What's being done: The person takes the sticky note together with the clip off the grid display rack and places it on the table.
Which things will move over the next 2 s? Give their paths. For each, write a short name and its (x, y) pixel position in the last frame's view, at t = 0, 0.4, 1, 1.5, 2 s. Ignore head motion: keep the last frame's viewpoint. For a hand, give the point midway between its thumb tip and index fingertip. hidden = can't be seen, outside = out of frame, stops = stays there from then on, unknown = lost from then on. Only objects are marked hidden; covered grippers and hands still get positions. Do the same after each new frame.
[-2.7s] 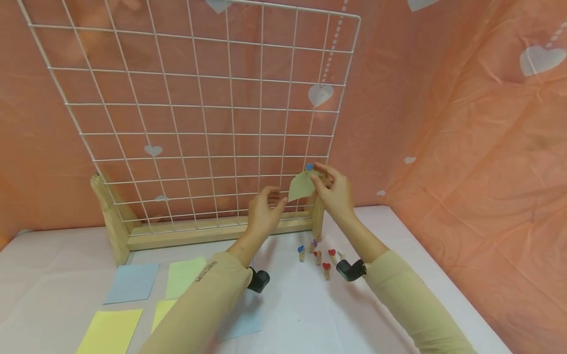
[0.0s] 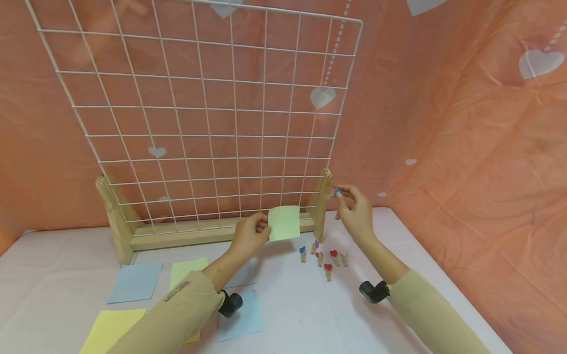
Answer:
light green sticky note: (284, 222) (282, 233) (280, 251) (281, 259) (282, 264)
wooden clip with blue heart: (336, 192) (342, 200) (344, 216) (342, 230) (340, 235)
left hand: (265, 226) (263, 236) (260, 251) (264, 258) (265, 263)
right hand: (333, 191) (340, 199) (343, 214) (341, 227) (340, 234)

